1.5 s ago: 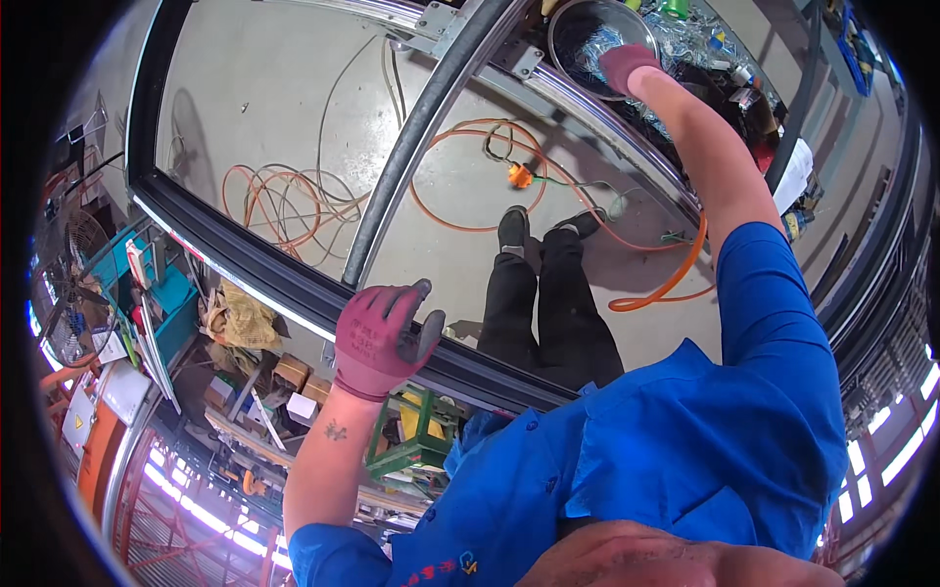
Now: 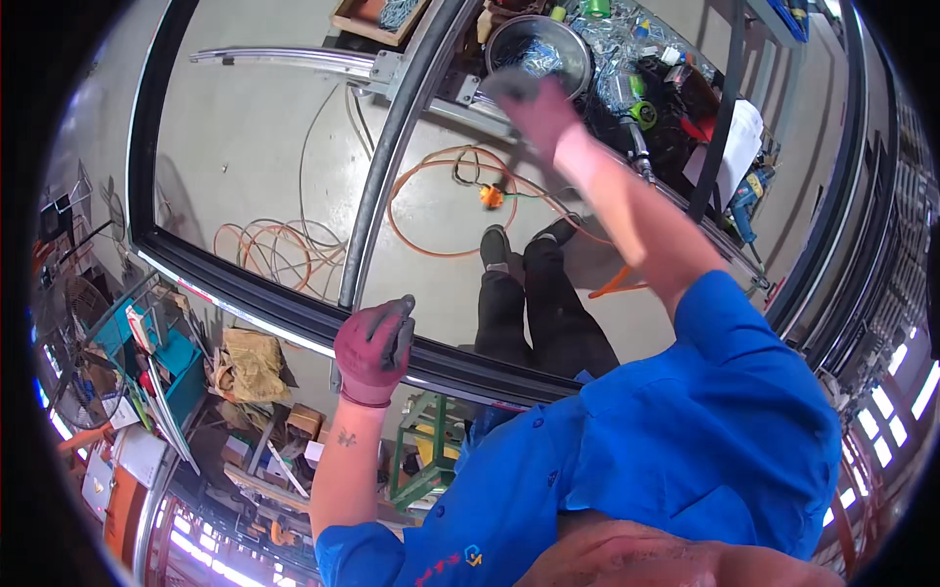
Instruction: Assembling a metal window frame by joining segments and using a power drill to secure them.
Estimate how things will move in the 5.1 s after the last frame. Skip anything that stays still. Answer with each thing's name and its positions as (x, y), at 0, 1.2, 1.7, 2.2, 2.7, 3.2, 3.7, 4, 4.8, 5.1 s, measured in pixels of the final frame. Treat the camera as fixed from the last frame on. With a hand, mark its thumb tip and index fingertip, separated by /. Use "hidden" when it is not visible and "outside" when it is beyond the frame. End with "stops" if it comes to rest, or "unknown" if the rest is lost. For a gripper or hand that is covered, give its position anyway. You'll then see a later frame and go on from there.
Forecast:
pneumatic drill with orange hose: (634, 142) (634, 142) (634, 142) (616, 113) (667, 158) (775, 506) (654, 529) (646, 539) (637, 481) (627, 497)
small silver screws: hidden hidden hidden hidden hidden (571, 338) (621, 556) outside (645, 511) (646, 475)
left hand: (401, 324)/(410, 300) (396, 323)/(403, 288) (397, 315)/(409, 283) (393, 319)/(404, 295) (398, 311)/(401, 289) (568, 343)/(582, 325) outside outside (658, 441)/(659, 438) (649, 476)/(646, 473)
right hand: (490, 92)/(485, 88) (542, 82)/(549, 75) (453, 257)/(450, 222) (599, 126)/(617, 119) (667, 162)/(659, 165) (732, 513)/(758, 495) (631, 536)/(648, 513) (628, 539)/(642, 520) (620, 489)/(620, 470) (614, 507)/(616, 490)

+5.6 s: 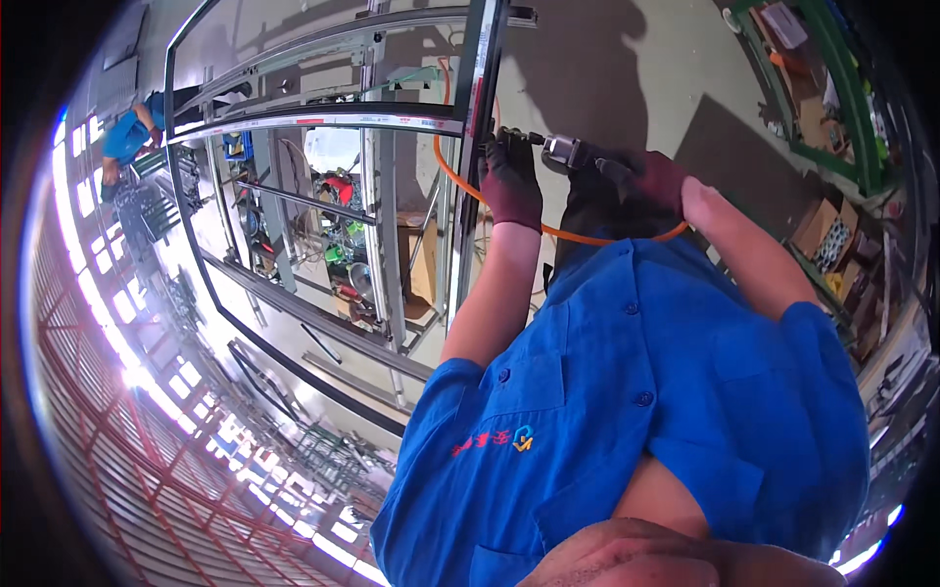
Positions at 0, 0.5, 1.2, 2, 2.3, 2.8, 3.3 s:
pneumatic drill with orange hose: (585, 154) (601, 166) (601, 167) (577, 156) (576, 149) (567, 142) (558, 137)
small silver screws: (513, 134) (518, 142) (503, 138) (481, 139) (486, 134) (488, 132) hidden
left hand: (488, 145)/(499, 134) (492, 137)/(502, 130) (482, 132)/(493, 125) (427, 150)/(424, 137) (426, 104)/(449, 104) (437, 103)/(456, 106) (438, 104)/(456, 106)
right hand: (605, 168)/(601, 159) (607, 178)/(603, 164) (590, 173)/(598, 165) (578, 161)/(595, 159) (589, 156)/(594, 155) (585, 153)/(593, 152) (572, 155)/(582, 150)

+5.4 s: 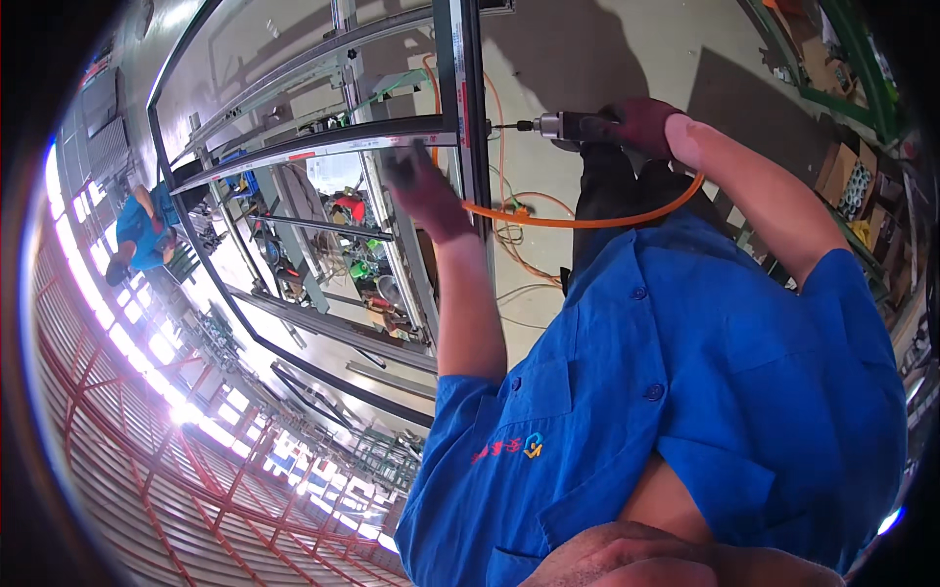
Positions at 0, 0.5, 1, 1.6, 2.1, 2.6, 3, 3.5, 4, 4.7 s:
pneumatic drill with orange hose: (580, 128) (567, 131) (584, 110) (367, 247) (382, 294) stops
left hand: (422, 137)/(420, 134) (416, 131)/(418, 127) (454, 151)/(419, 136) (388, 259)/(399, 247) (393, 285)/(402, 286) (435, 293)/(421, 306) (453, 264)/(441, 262) (468, 215)/(456, 212) stops
right hand: (593, 129)/(606, 120) (576, 143)/(591, 122) (603, 124)/(602, 106) (420, 182)/(406, 169) (448, 113)/(440, 97) (443, 118)/(440, 103) (464, 97)/(472, 77) (460, 87)/(475, 67) (479, 60)/(480, 62) (445, 45)/(438, 38)

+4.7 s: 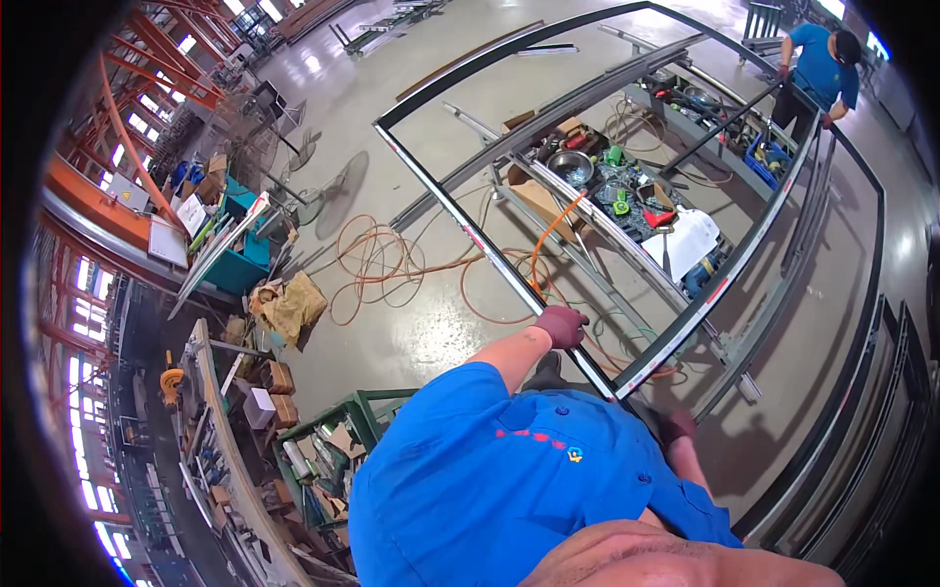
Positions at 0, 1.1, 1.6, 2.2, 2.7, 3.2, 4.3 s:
short grey metal bar: hidden (567, 251) (621, 188) (606, 199) stops
left hand: (579, 334)/(584, 324) (499, 198)/(507, 174) (490, 213)/(491, 207) (486, 215)/(488, 213) (482, 219)/(483, 218) (490, 223)/(490, 222) (487, 236)/(489, 233)
right hand: (662, 416)/(669, 415) (633, 298)/(649, 299) (648, 237)/(660, 237) (671, 193)/(679, 190) (747, 221)/(752, 220) (776, 234)/(786, 249) (802, 201)/(792, 214)

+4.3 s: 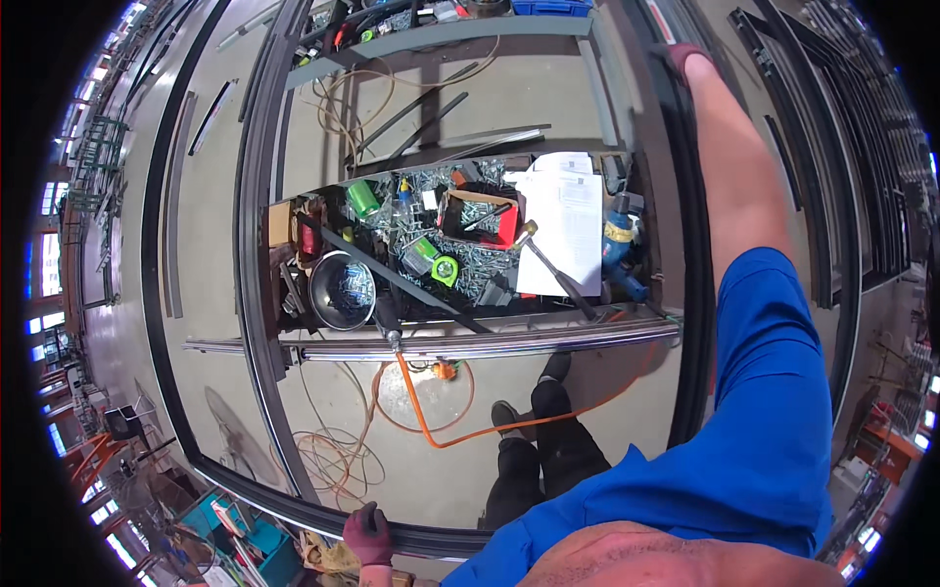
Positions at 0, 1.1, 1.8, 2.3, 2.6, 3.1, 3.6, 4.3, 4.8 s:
yellow-headed mallet: (551, 266) (538, 263) (474, 293) (559, 270) (654, 328) (667, 453) (726, 408) (639, 248) (658, 197)
small metal bracket: hidden hidden (482, 311) (508, 344) (613, 434) (631, 563) (675, 455) (704, 363) (706, 249)
left hand: (378, 512)/(373, 506) (368, 530)/(360, 520) (367, 530)/(359, 520) (372, 525)/(361, 516) (412, 525)/(385, 501) (632, 563)/(629, 543) (684, 461)/(679, 448) (700, 382)/(710, 360) (700, 261)/(698, 241)
right hand: (643, 64)/(642, 92) (546, 287)/(554, 278) (470, 309)/(474, 303) (536, 328)/(513, 319) (653, 441)/(650, 411) (684, 560)/(665, 557) (774, 451)/(762, 455) (702, 279)/(689, 278) (709, 222)/(694, 221)

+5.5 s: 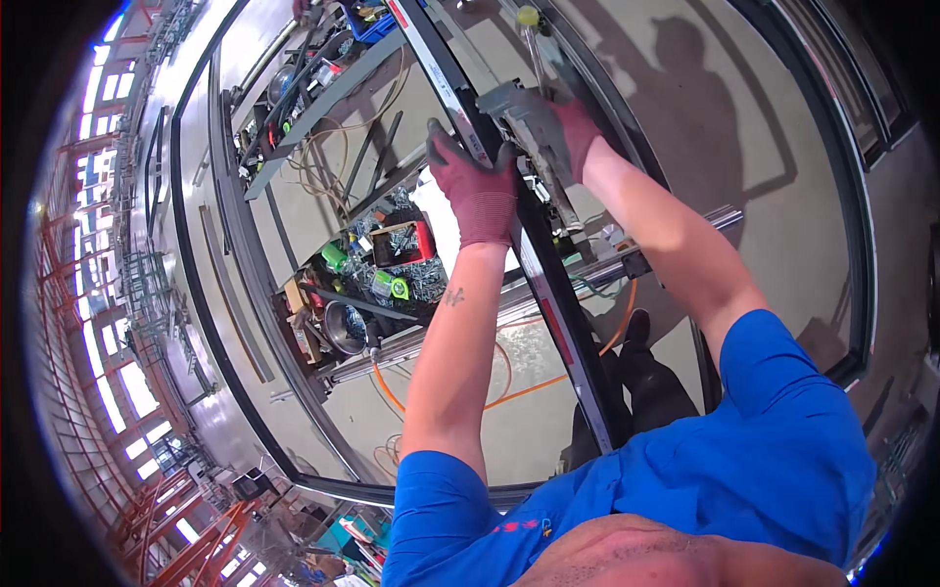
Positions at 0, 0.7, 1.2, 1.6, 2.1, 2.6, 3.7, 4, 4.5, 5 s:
yellow-headed mallet: (539, 70) (511, 77) (513, 70) (511, 79) (528, 108) (556, 113) (608, 158) (500, 284) (433, 287) hidden
small metal bracket: (499, 132) (494, 128) (486, 100) (477, 94) (484, 101) (479, 104) hidden hidden hidden hidden
left hand: (512, 149)/(437, 117) (507, 156)/(439, 128) (492, 110)/(479, 71) (482, 102)/(466, 77) (480, 103)/(465, 82) (471, 108)/(458, 82) (538, 190)/(517, 156) (480, 277)/(491, 263) (431, 283)/(432, 286) (427, 301)/(415, 298)
right hand: (516, 96)/(517, 107) (483, 90)/(480, 100) (484, 86)/(486, 102) (497, 95)/(501, 109) (554, 135)/(534, 149) (554, 138)/(545, 158) (613, 225)/(602, 223) (574, 292)/(578, 292) (572, 250)/(571, 249) (539, 251)/(537, 242)

